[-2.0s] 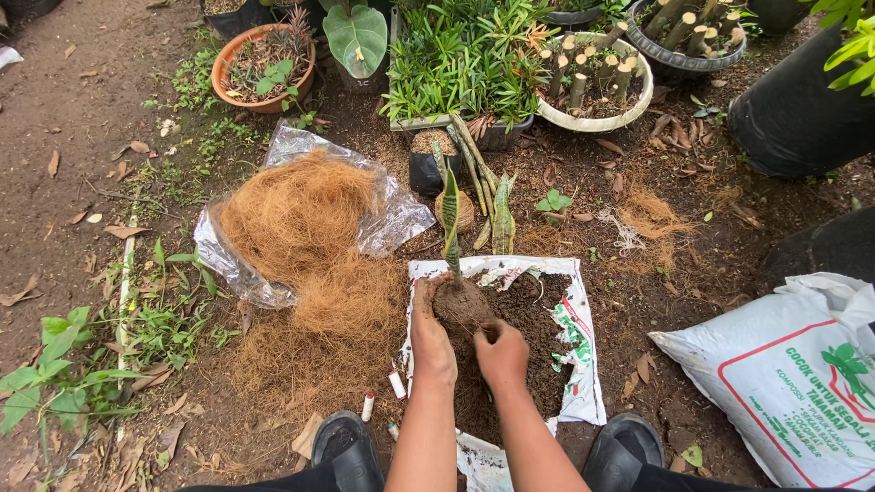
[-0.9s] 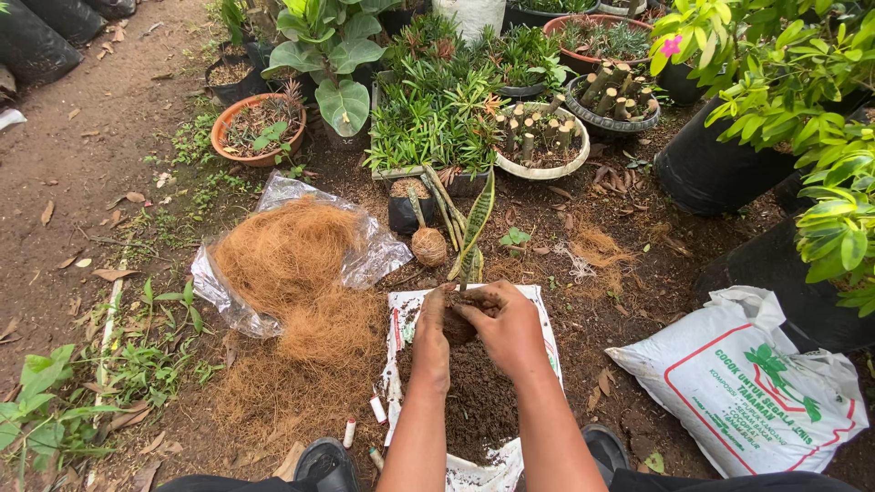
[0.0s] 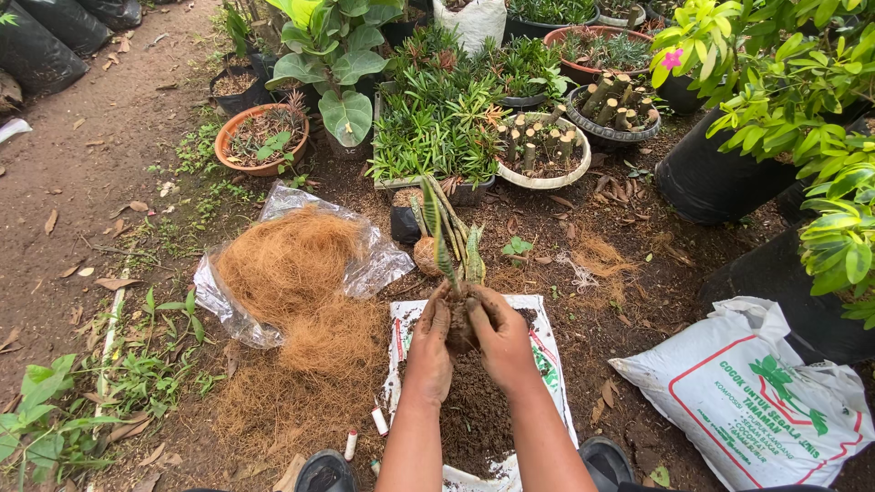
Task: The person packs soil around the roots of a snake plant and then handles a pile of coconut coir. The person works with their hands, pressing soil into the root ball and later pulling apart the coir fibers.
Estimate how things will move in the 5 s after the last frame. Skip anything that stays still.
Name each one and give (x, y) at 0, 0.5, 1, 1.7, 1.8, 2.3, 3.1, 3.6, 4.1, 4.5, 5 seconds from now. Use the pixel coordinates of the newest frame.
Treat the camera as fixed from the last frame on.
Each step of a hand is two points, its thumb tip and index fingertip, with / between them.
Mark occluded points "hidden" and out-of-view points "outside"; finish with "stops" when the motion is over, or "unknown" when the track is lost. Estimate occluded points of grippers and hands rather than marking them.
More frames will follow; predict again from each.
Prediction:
snake plant with soil root ball: (458, 310) (455, 307) (463, 309) (475, 307) (474, 306) (471, 310) (472, 315) (470, 319) (472, 321) (473, 324) (471, 308)
left hand: (440, 305)/(451, 286) (435, 302)/(445, 281) (449, 301)/(454, 282) (465, 309)/(466, 297) (466, 306)/(466, 295) (459, 305)/(466, 294) (462, 307)/(459, 288) (454, 306)/(466, 302) (448, 303)/(455, 288) (449, 309)/(467, 294) (469, 313)/(468, 288)
right hand: (469, 306)/(466, 286) (472, 314)/(466, 285) (471, 313)/(467, 290) (485, 300)/(480, 296) stops

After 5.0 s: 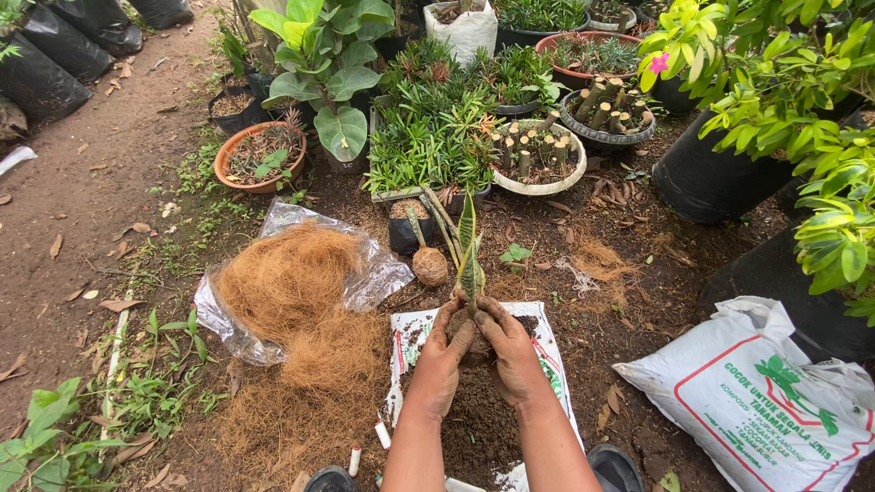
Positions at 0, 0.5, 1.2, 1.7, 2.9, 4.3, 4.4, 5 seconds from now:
snake plant with soil root ball: (469, 318) (470, 327) (466, 327) (463, 331) (452, 328) (463, 324) stops
left hand: (467, 324)/(465, 299) (444, 319)/(460, 304) (470, 331)/(466, 304) (428, 322)/(452, 307) (421, 320)/(431, 308) (450, 320)/(444, 306) (447, 319)/(449, 304) (451, 316)/(452, 301)
right hand: (484, 315)/(474, 298) (472, 334)/(466, 301) (485, 330)/(471, 304) (510, 365)/(513, 355) (495, 352)/(487, 347) (479, 309)/(483, 301) (485, 304)/(483, 290) (463, 318)/(463, 296)

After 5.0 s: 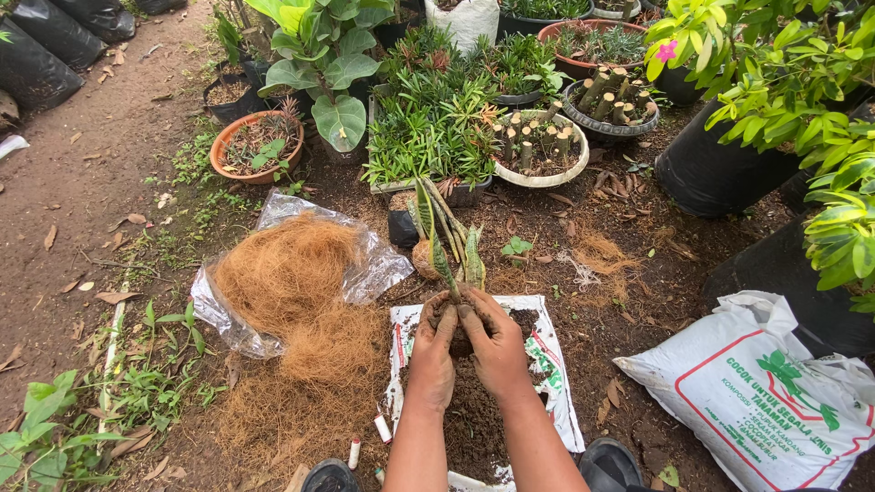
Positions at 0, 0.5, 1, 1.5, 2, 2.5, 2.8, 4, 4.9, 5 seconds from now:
right hand: (464, 313)/(464, 290) (476, 313)/(461, 290) (476, 314)/(460, 294) (479, 312)/(464, 292) (473, 305)/(461, 293) (472, 315)/(462, 291) (467, 318)/(466, 290) (484, 307)/(474, 284) (488, 317)/(472, 289) (489, 316)/(470, 291)

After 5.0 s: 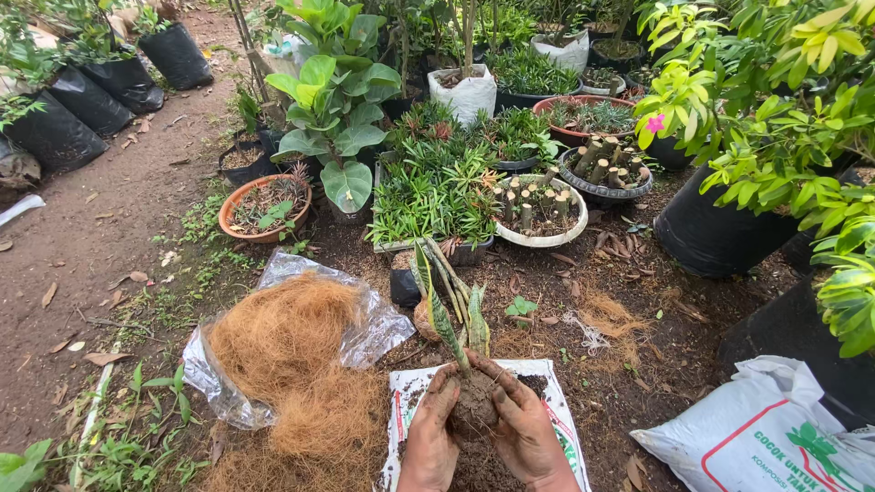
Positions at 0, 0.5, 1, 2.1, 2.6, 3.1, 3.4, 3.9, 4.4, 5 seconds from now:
snake plant with soil root ball: (470, 388) (467, 395) (473, 393) (469, 400) (447, 400) (444, 402) (445, 403) (459, 398) (463, 395) (467, 396)
left hand: (447, 386)/(456, 368) (446, 384)/(457, 368) (465, 392)/(466, 375) (481, 404)/(470, 373) (468, 410)/(448, 390) (443, 398)/(433, 400) (411, 392)/(429, 380) (443, 382)/(453, 374) (452, 385)/(455, 372) (453, 399)/(457, 370)
right hand: (496, 388)/(475, 358) (492, 394)/(474, 362) (486, 392)/(474, 365) (477, 427)/(471, 376) (462, 462)/(470, 438) (470, 460)/(473, 456) (491, 400)/(488, 392) (461, 391)/(463, 382) (476, 379)/(472, 363) (487, 385)/(473, 362)

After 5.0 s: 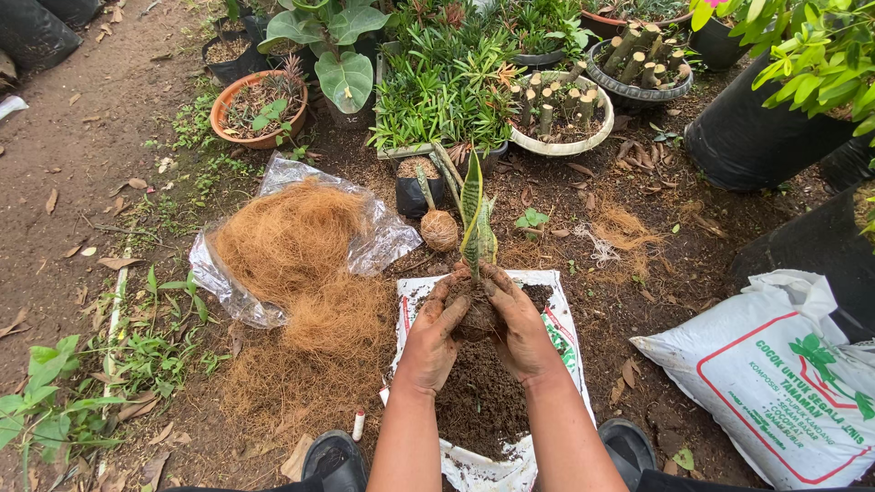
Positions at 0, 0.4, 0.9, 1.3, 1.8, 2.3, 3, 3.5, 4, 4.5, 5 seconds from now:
left hand: (461, 300)/(465, 274) (467, 302)/(469, 280) (463, 299)/(462, 278) (455, 298)/(460, 280) (439, 288)/(457, 279) (434, 286)/(461, 278) (454, 288)/(463, 273) (456, 288)/(464, 267) (463, 294)/(461, 269) (477, 304)/(461, 270) (455, 286)/(458, 255)
right hand: (495, 288)/(481, 266) (495, 290)/(478, 269) (484, 301)/(470, 267) (481, 286)/(469, 273) (497, 289)/(474, 269) (482, 285)/(472, 266) (484, 289)/(467, 269) (489, 283)/(467, 266) (482, 296)/(469, 274) (453, 337)/(466, 265) (473, 295)/(463, 275)

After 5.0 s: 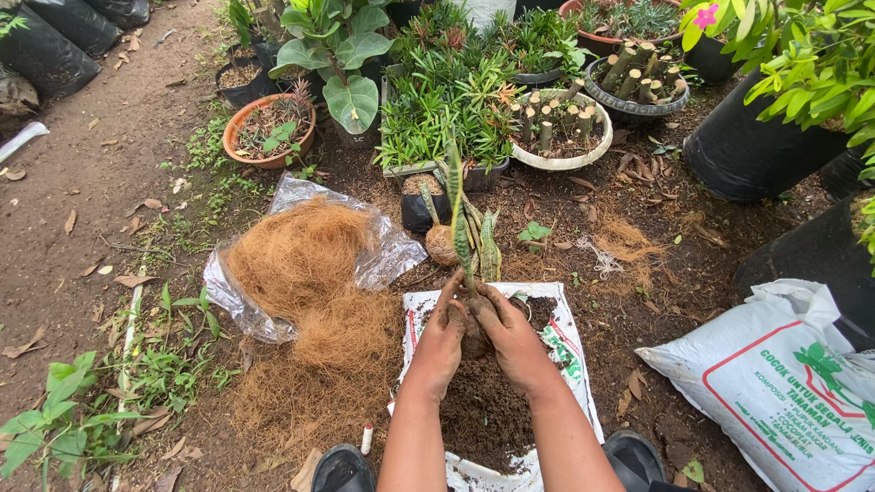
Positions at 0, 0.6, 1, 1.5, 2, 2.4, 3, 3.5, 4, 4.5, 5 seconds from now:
snake plant with soil root ball: (472, 310) (455, 304) (449, 311) (458, 313) (445, 310) (447, 313) (458, 315) (457, 322) (453, 318) (467, 317) (469, 314)
left hand: (459, 299)/(462, 269) (490, 326)/(463, 295) (474, 329)/(443, 305) (484, 330)/(465, 306) (461, 321)/(433, 309) (452, 319)/(436, 312) (459, 315)/(456, 297) (458, 324)/(458, 301) (452, 314)/(449, 289) (452, 297)/(458, 287) (450, 298)/(457, 287)
right hand: (478, 308)/(468, 288) (507, 289)/(478, 282) (488, 369)/(487, 358) (473, 405)/(476, 377) (494, 377)/(507, 365) (508, 334)/(506, 323) (477, 322)/(470, 299) (474, 312)/(478, 302) (466, 304)/(454, 288) (480, 295)/(469, 285) (474, 311)/(467, 288)

